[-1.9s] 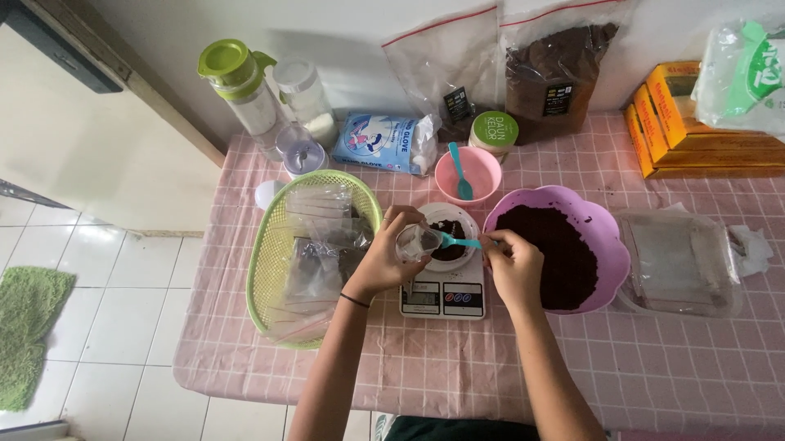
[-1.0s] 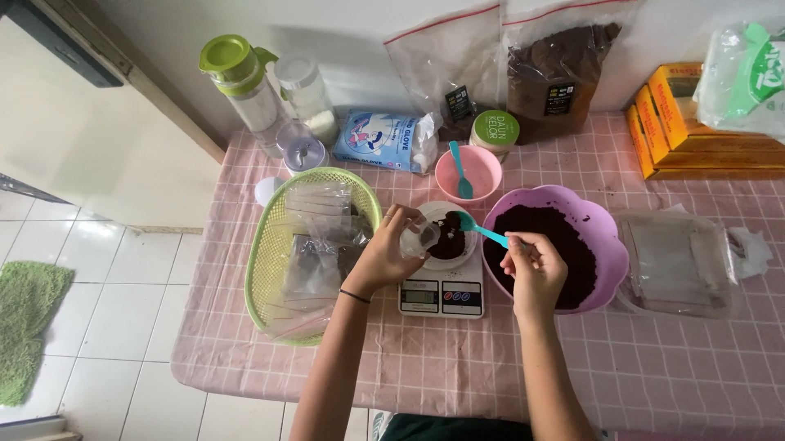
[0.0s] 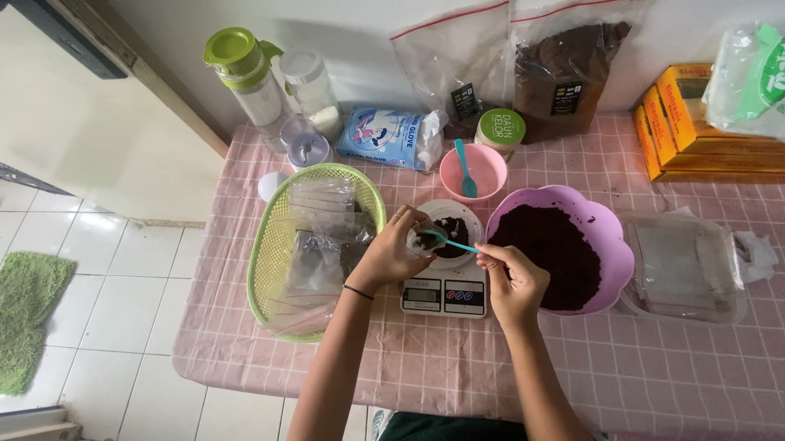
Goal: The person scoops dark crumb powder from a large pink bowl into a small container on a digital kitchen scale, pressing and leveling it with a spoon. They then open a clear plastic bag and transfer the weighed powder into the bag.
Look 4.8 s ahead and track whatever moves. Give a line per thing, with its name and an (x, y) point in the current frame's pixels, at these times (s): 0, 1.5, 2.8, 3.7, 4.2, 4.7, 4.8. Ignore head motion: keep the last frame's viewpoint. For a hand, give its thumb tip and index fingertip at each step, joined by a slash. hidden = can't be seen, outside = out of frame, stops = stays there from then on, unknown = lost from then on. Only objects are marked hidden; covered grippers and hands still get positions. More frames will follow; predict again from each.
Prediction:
teal plastic spoon: (456, 244) (467, 245) (451, 245) (477, 244) (468, 253) (483, 240) (486, 238)
right hand: (479, 247)/(474, 246) (484, 246)/(482, 249) (468, 249)/(467, 249) (483, 246)/(484, 247) (482, 254)/(481, 256) (502, 244)/(501, 242) (508, 244)/(505, 240)

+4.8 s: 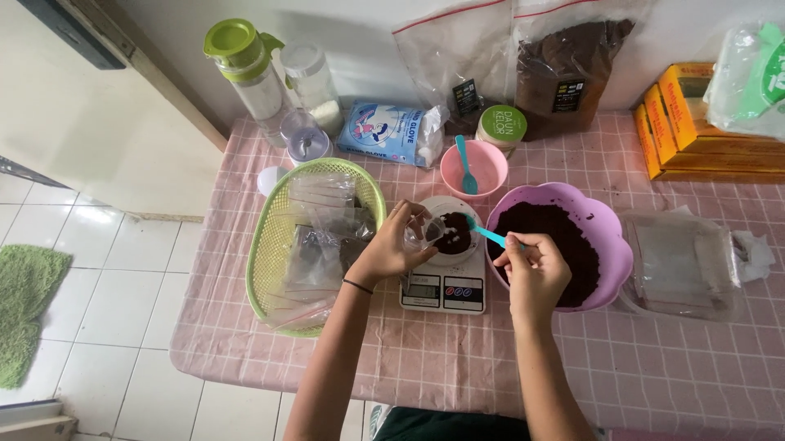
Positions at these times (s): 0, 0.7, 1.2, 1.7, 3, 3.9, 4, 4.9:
teal plastic spoon: (487, 234) (461, 239) (457, 239) (449, 238) (455, 249) (452, 253) (456, 252) (479, 243)
right hand: (509, 240)/(506, 237) (479, 240)/(479, 240) (472, 244)/(473, 244) (466, 245)/(464, 249) (467, 260)/(470, 268) (470, 263)/(475, 268) (473, 263)/(477, 268) (498, 257)/(505, 265)

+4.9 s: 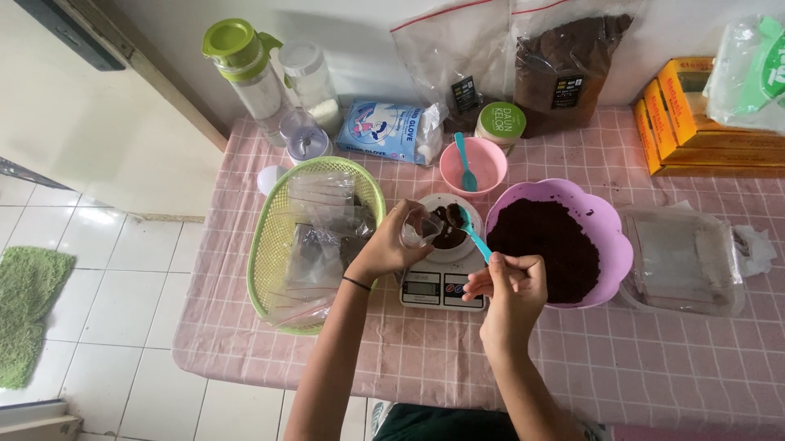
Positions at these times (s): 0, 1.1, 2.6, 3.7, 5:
teal plastic spoon: (477, 240) (443, 245) (463, 243) (478, 232) (453, 238)
right hand: (496, 254)/(503, 262) (460, 258)/(466, 261) (475, 251)/(475, 256) (499, 240)/(505, 245) (473, 252)/(479, 255)

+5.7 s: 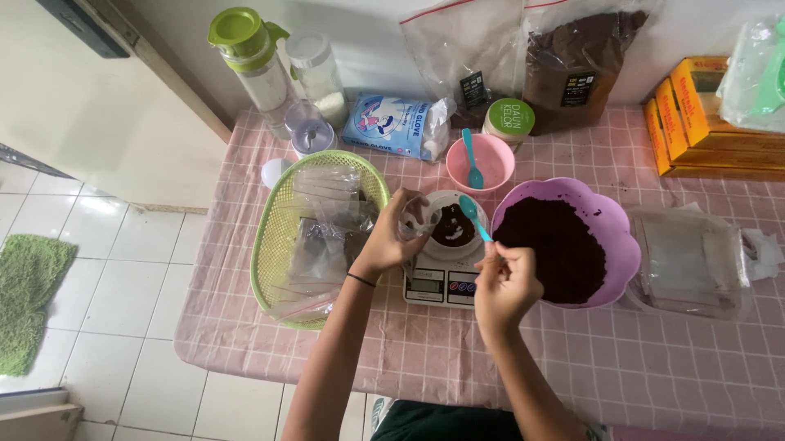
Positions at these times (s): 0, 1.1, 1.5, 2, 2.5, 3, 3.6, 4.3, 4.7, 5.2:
teal plastic spoon: (478, 225) (457, 244) (477, 235) (462, 237) (454, 242) (448, 244) (455, 240) (475, 231) (466, 239) (457, 247)
right hand: (493, 244)/(494, 249) (470, 258)/(473, 261) (492, 252)/(498, 258) (477, 260)/(487, 267) (466, 264)/(471, 270) (464, 265)/(469, 273) (481, 260)/(478, 269) (488, 250)/(492, 259) (470, 248)/(474, 255) (466, 256)/(469, 262)

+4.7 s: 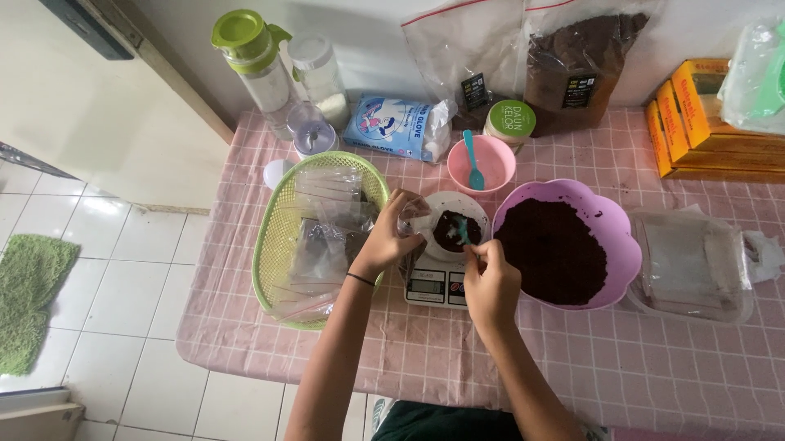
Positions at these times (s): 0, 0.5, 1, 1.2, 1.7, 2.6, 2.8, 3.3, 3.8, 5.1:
teal plastic spoon: (466, 239) (457, 247) (459, 245) (469, 242) (480, 241) (457, 235) (477, 231) (482, 236) (462, 242) (451, 236)
small clear plastic bag: (415, 224) (414, 227) (417, 224) (419, 223) (432, 231) (428, 231) stops
right hand: (470, 248)/(475, 255) (466, 257)/(469, 262) (473, 257)/(478, 259) (485, 253)/(492, 255) (503, 252)/(513, 256) (479, 257)/(482, 266) (493, 246)/(495, 254) (489, 244)/(491, 248) (474, 252)/(476, 256) (467, 253)/(471, 258)

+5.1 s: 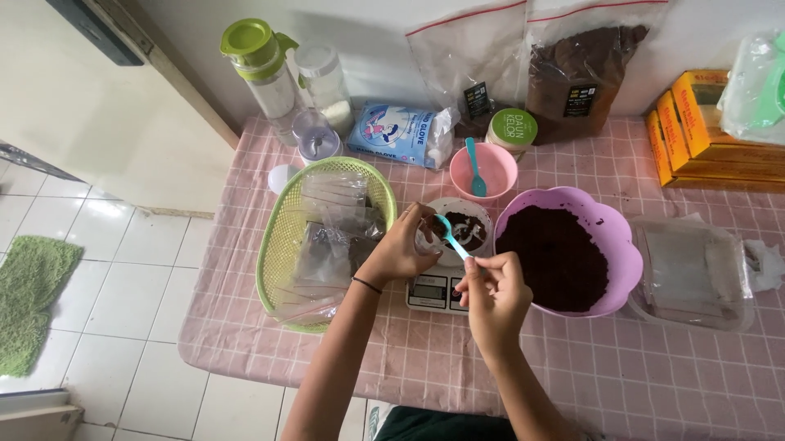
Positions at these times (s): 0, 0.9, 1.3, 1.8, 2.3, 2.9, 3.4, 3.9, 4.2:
teal plastic spoon: (455, 243) (461, 240) (486, 246) (478, 240) (477, 243) (457, 251) (453, 250) (475, 240) (477, 232)
left hand: (439, 256)/(437, 222) (434, 255)/(438, 223) (430, 248)/(432, 219) (430, 239)/(428, 210) (434, 236)/(429, 211) (434, 238)/(430, 214) (434, 240)/(431, 214) (437, 244)/(432, 216) (440, 247)/(433, 215)
right hand: (471, 259)/(474, 265) (470, 265)/(474, 270) (492, 255)/(497, 259) (477, 255)/(480, 252) (477, 253)/(483, 253) (461, 261)/(466, 272) (465, 264)/(456, 278) (482, 254)/(478, 266) (485, 251)/(480, 268)

